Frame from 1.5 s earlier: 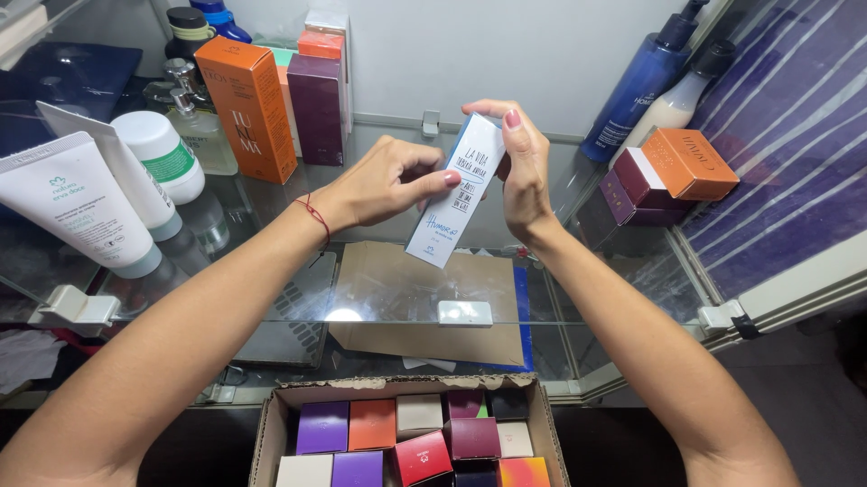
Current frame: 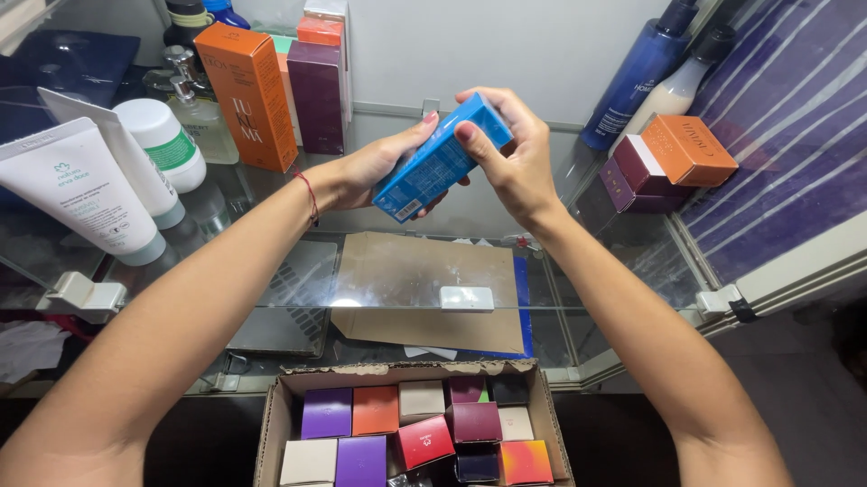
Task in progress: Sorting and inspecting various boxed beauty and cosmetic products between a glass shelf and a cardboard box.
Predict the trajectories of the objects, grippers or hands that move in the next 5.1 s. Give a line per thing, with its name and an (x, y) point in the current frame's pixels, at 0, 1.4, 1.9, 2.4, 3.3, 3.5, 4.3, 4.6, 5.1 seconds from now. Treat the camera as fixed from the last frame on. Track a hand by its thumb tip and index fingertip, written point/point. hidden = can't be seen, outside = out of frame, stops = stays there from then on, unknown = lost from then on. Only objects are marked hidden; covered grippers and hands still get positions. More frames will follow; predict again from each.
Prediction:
tall dark purple carton: (317, 100) (317, 100) (317, 100) (317, 100) (347, 69) (401, 94) (459, 152) stops
left hand: (437, 112)/(469, 173) (436, 116)/(455, 183) (436, 119)/(453, 186) (434, 136)/(415, 141) (342, 100)/(364, 57) (394, 101)/(414, 74) (458, 194)/(455, 120) (457, 220)/(457, 135) (466, 223)/(460, 110)

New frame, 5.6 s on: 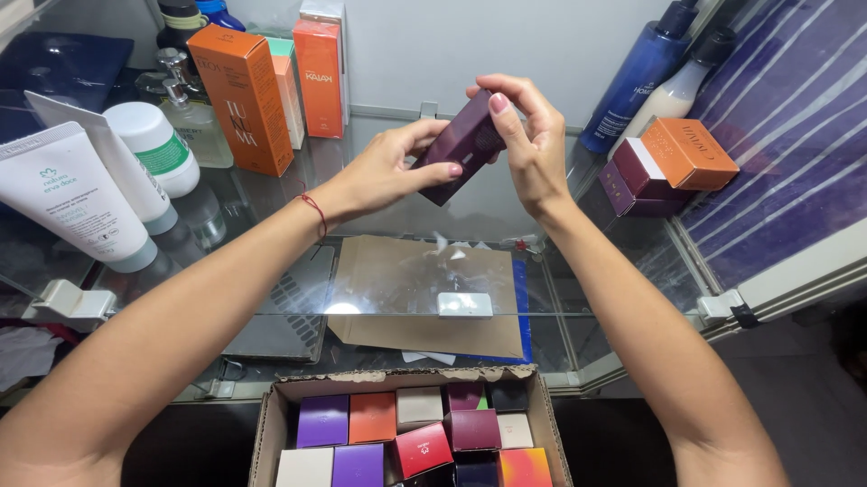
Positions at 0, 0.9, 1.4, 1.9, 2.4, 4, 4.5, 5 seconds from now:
tall dark purple carton: (459, 147) (451, 161) (500, 321) hidden hidden hidden hidden hidden
left hand: (457, 170)/(465, 140) (433, 126)/(467, 169) (406, 97)/(453, 150) (402, 95)/(449, 153) (401, 91)/(450, 155) (398, 88)/(448, 154) (399, 89)/(449, 154) (415, 102)/(439, 145)
right hand: (496, 98)/(476, 88) (516, 92)/(470, 102) (527, 317)/(542, 240) outside outside unknown

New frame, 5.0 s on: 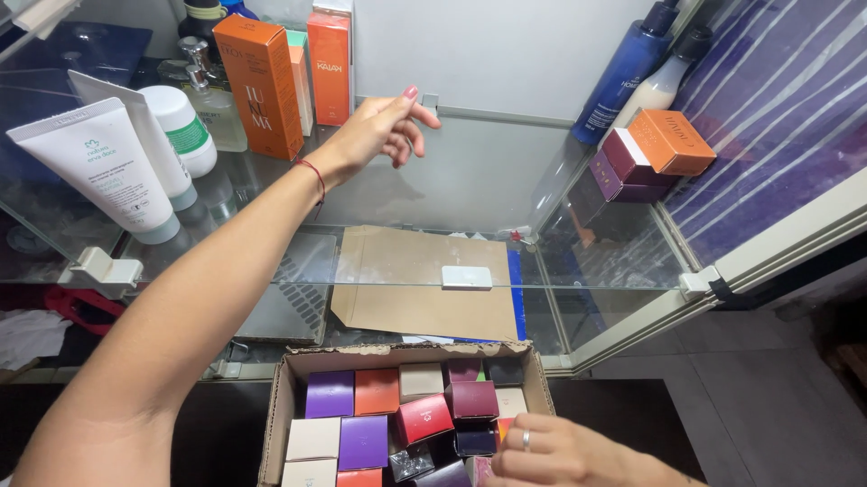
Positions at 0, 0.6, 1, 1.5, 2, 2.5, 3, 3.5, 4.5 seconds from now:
red-orange Kaiak carton: (331, 69) (331, 69) (373, 50) (456, 111) (460, 123) (463, 122) (465, 119) (464, 99) (460, 104)
left hand: (416, 88)/(437, 130) (352, 85)/(340, 10) (346, 77)/(371, 52) (460, 135)/(465, 94) (459, 197)/(454, 101) (457, 200)/(454, 109) (455, 200)/(453, 110) (442, 153)/(437, 111) (434, 100)/(472, 138)
right hand: (492, 486)/(482, 478) (440, 124)/(439, 115) (436, 138)/(431, 120) (441, 142)/(465, 64) (500, 88)/(469, 81) (505, 87)/(468, 80) (506, 89)/(468, 82) (504, 84)/(482, 72) (498, 83)/(476, 68)

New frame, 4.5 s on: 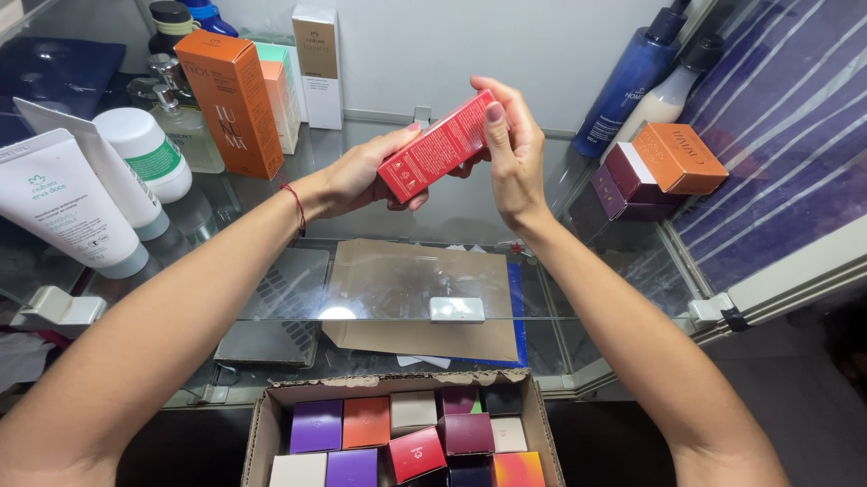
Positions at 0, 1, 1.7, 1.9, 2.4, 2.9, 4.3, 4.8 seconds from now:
red-orange Kaiak carton: (439, 147) outside hidden hidden hidden hidden hidden hidden
white and gold carton: (318, 69) (318, 69) (318, 69) (318, 69) (318, 69) (318, 69) (446, 127) (445, 150)
left hand: (424, 122)/(466, 159) (400, 103)/(451, 169) (402, 102)/(451, 170) (401, 103)/(448, 171) (416, 134)/(414, 120) (324, 86)/(353, 13) (452, 156)/(442, 89) (437, 187)/(434, 163)
right hand: (492, 104)/(470, 85) outside/(562, 472) unknown

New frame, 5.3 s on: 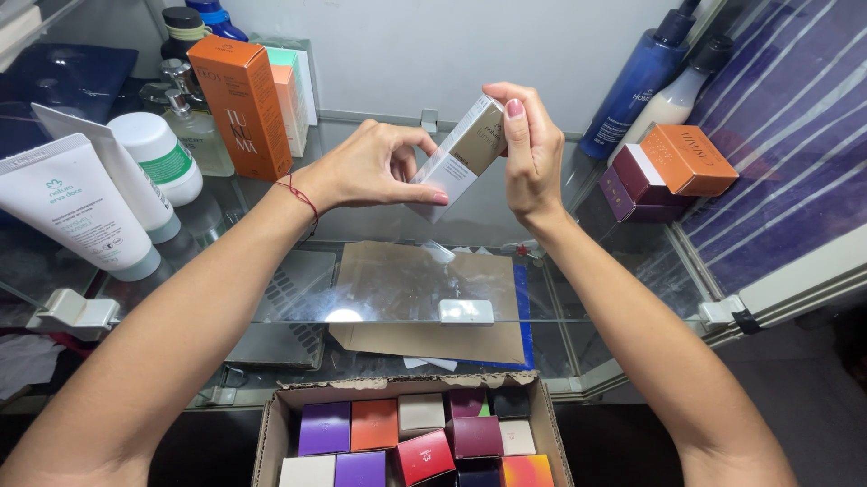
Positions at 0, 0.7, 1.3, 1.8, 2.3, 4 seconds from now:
white and gold carton: (458, 157) (457, 154) (450, 155) (449, 159) (555, 389) hidden
left hand: (445, 203)/(437, 174) (446, 193)/(452, 152) (431, 132)/(456, 162) (434, 136)/(460, 164) (405, 103)/(449, 152) (407, 105)/(446, 164)
right hand: (516, 103)/(484, 98) (504, 99)/(491, 96) (514, 101)/(487, 98) (502, 109)/(485, 93) (594, 362)/(575, 302) outside

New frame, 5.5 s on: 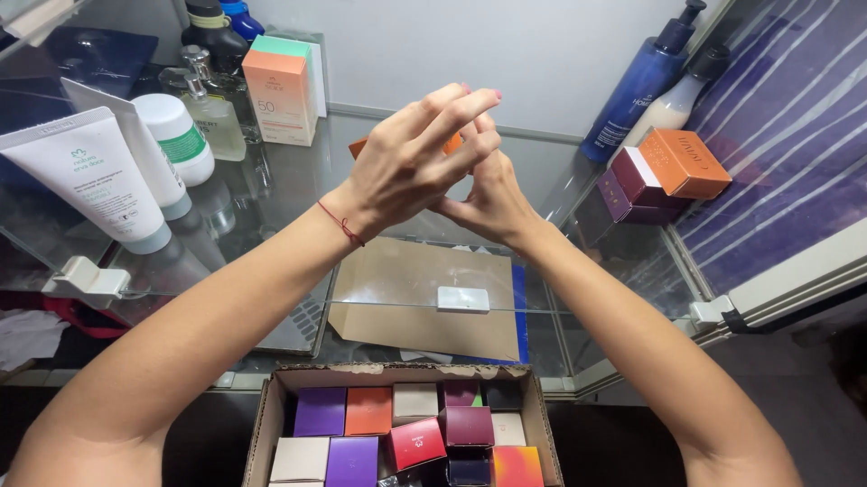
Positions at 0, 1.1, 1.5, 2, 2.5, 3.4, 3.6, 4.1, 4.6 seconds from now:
tall orange Ilumina carton: (413, 143) (463, 161) (463, 163) (463, 163) (465, 143) (457, 158) (457, 160) (423, 335) (300, 450)
left hand: (462, 116)/(483, 132) (449, 157)/(455, 141) (449, 157)/(454, 141) (461, 181)/(457, 143) (449, 181)/(452, 144) (446, 126)/(474, 171) (447, 124)/(475, 170) (432, 131)/(426, 177) (422, 123)/(409, 172)
right hand: (422, 190)/(442, 112) (516, 115)/(497, 103) (517, 116)/(496, 106) (517, 115)/(496, 106) (536, 119)/(500, 100) (524, 120)/(497, 139) (511, 122)/(485, 135) (470, 384)/(495, 289) outside

